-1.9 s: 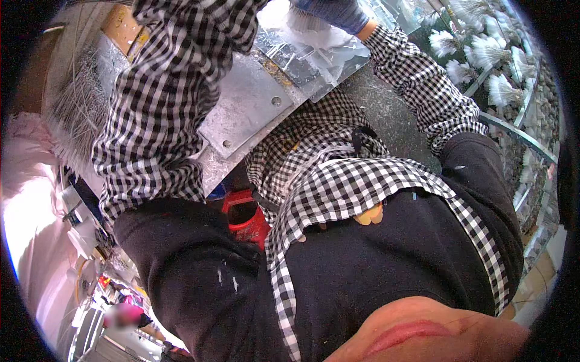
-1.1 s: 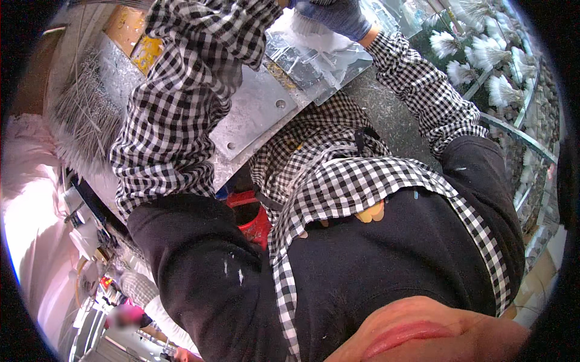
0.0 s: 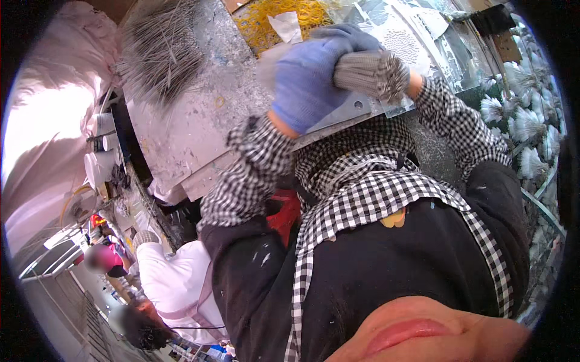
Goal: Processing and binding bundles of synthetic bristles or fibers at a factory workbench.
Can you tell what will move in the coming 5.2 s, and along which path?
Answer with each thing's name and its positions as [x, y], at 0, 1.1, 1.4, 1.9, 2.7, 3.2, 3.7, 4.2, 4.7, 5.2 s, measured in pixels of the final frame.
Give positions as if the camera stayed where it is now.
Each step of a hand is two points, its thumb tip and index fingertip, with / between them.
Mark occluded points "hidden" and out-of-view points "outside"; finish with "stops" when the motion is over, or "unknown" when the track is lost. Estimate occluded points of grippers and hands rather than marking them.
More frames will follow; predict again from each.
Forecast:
grey bristle bundle: [349, 71] [245, 61] [291, 83] [310, 88] [271, 117] [294, 84] [319, 94] [300, 88] [311, 93] [310, 79]
yellow rubber band: hidden hidden hidden [315, 76] [206, 114] [221, 89] [237, 67] [251, 49] [270, 53] [269, 43]
left hand: [354, 79]/[353, 57] [267, 55]/[263, 48] [297, 83]/[289, 72] [314, 102]/[308, 84] [280, 113]/[279, 89] [308, 91]/[321, 80] [288, 100]/[313, 78] [284, 75]/[296, 60] [303, 85]/[308, 75] [312, 88]/[314, 77]
right hand: [353, 66]/[334, 41] [296, 48]/[270, 35] [279, 51]/[270, 9] [291, 61]/[282, 38] [317, 75]/[303, 63] [328, 66]/[321, 60] [340, 65]/[331, 60] [306, 73]/[314, 62] [317, 91]/[314, 76] [345, 92]/[336, 91]

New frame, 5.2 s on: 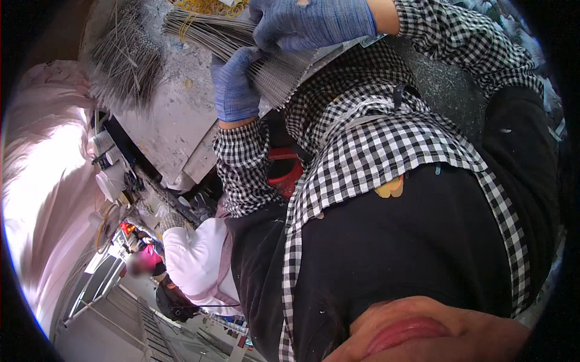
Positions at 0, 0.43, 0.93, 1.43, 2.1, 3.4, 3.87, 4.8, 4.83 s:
grey bristle bundle: [243, 43] [229, 31] [198, 59] [194, 164] [218, 163] [233, 120] [220, 104] [197, 56] [200, 46]
yellow rubber band: [186, 26] [177, 16] [144, 52] hidden hidden [184, 115] [171, 99] [140, 50] [143, 41]
left hand: [251, 52]/[252, 39] [259, 41]/[229, 18] [215, 53]/[201, 40] [202, 155]/[191, 148] [227, 160]/[216, 154] [211, 115]/[221, 96] [221, 106]/[222, 91] [215, 55]/[195, 30] [215, 50]/[196, 26]
right hand: [287, 43]/[276, 46] [283, 38]/[279, 34] [260, 44]/[263, 35] [279, 37]/[272, 38] [279, 47]/[275, 50] [228, 116]/[227, 103] [252, 89]/[244, 91] [268, 49]/[258, 38] [269, 45]/[258, 34]

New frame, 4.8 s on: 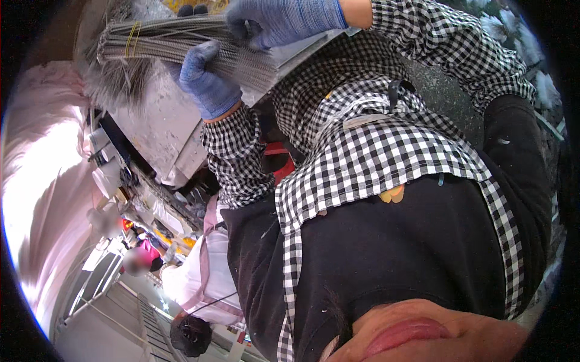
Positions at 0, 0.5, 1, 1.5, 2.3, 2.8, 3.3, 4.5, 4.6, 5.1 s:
grey bristle bundle: [190, 43] [232, 0] outside outside [112, 71] [116, 76] [113, 55] [138, 8] [132, 13] [92, 27]
yellow rubber band: [132, 40] outside outside outside [87, 74] [93, 80] hidden hidden hidden hidden
left hand: [206, 47]/[187, 22] outside outside outside [100, 68]/[104, 63] [92, 72]/[98, 67] [134, 39]/[100, 60] outside [146, 6]/[127, 8] [92, 30]/[82, 28]
right hand: [262, 41]/[250, 30] outside outside outside outside outside [108, 11]/[110, 5] unknown

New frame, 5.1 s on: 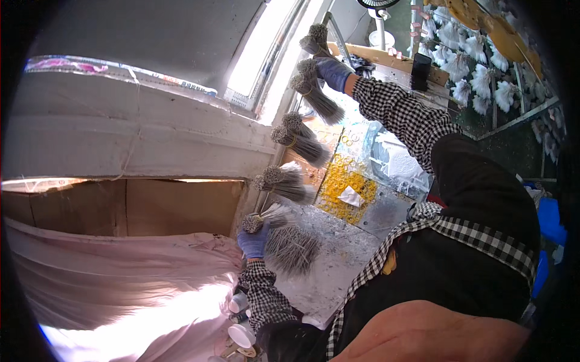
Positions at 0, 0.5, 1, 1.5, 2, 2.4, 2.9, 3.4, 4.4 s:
grey bristle bundle: [266, 219] [252, 202] [235, 259] [283, 193] [346, 118] [382, 114] [403, 116] [401, 108] [379, 95]
thin metal rod: [292, 122] [296, 103] [293, 151] [385, 136] [431, 109] [459, 106] [456, 108] [454, 115] [431, 116]
pair of grey bristle bundles: [283, 183] [276, 169] [263, 222] [333, 175] [389, 120] [419, 105] [434, 110] [431, 109] [412, 113]
pair of grey bristle bundles: [301, 140] [303, 128] [288, 178] [377, 153] [435, 121] [456, 105] [467, 107] [462, 108] [446, 116]
pair of grey bristle bundles: [315, 92] [332, 81] [322, 126] [421, 128] [482, 121] [491, 105] [495, 104] [489, 110] [471, 120]
pair of grey bristle bundles: [317, 43] [347, 32] [346, 71] [454, 94] [525, 115] [522, 96] [518, 88] [512, 106] [492, 118]
left hand: [268, 221]/[257, 218] [242, 219]/[237, 213] [237, 267]/[226, 257] [281, 201]/[277, 187] [345, 125]/[346, 111] [380, 121]/[378, 110] [406, 123]/[400, 113] [402, 117]/[399, 106] [384, 103]/[385, 94]
right hand: [316, 70]/[305, 69] [308, 66]/[303, 67] [321, 101]/[317, 95] [433, 106]/[427, 100] [504, 124]/[506, 118] [506, 105]/[508, 99] [518, 99]/[514, 97] [511, 136]/[517, 126] [503, 147]/[511, 146]

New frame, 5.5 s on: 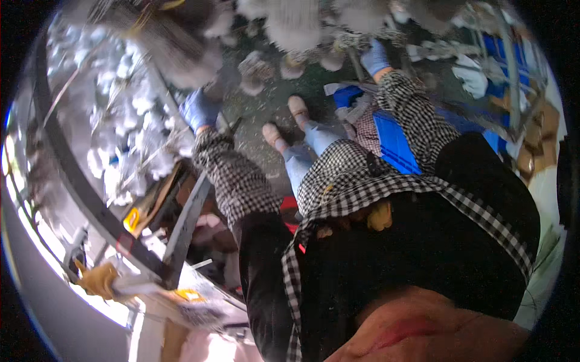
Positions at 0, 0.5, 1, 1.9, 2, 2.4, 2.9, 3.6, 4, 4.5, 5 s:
grey bristle bundle: [213, 95] [224, 85] hidden hidden hidden hidden hidden hidden hidden hidden hidden
thin metal rod: [295, 56] [299, 56] [323, 32] hidden hidden hidden hidden hidden hidden hidden hidden
thin metal rod: hidden hidden hidden hidden hidden [48, 135] [52, 104] [95, 209] [263, 312] [369, 314] [396, 268]
left hand: [221, 99]/[206, 91] [224, 109]/[209, 94] [304, 193]/[298, 190] [374, 192]/[371, 190] [378, 183]/[376, 180] [374, 195]/[372, 193] [371, 205]/[370, 202] [369, 200]/[368, 196] [359, 208]/[356, 204] [337, 228]/[336, 223] [331, 192]/[331, 186]
right hand: [362, 41]/[356, 36] [370, 47]/[370, 37] [351, 76]/[352, 80] [87, 160]/[83, 153] [71, 155]/[67, 147] [47, 154]/[50, 134] [40, 118]/[43, 115] [93, 241]/[94, 241] [257, 323]/[252, 317] [349, 314]/[350, 311] [352, 286]/[354, 284]

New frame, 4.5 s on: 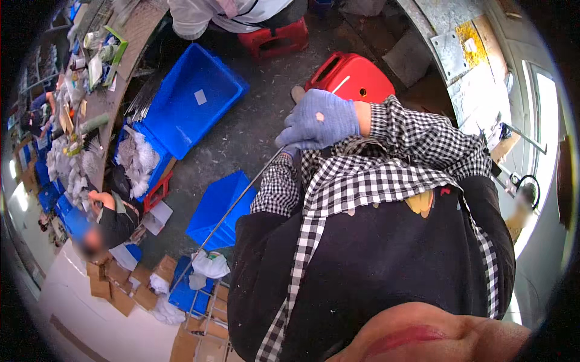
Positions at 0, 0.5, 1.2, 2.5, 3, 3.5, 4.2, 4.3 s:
thin metal rod: [258, 176] [314, 244] [312, 249] [290, 227] [289, 173] [186, 199] [455, 60] [462, 64]
red plastic stool: [355, 83] [355, 83] [355, 83] [379, 146] [376, 134] hidden hidden hidden
left hand: [296, 130]/[297, 129] [333, 166]/[331, 165] [325, 202]/[323, 196] [337, 208]/[348, 208] [306, 165]/[317, 168] [293, 149]/[303, 135] [414, 123]/[400, 118] [416, 124]/[403, 118]
right hand: [294, 150]/[288, 145] [331, 190]/[326, 188] [329, 195]/[327, 187] [350, 63]/[345, 57] [360, 105]/[361, 102] [363, 94]/[367, 91] [429, 99]/[417, 89] [422, 106]/[409, 100]

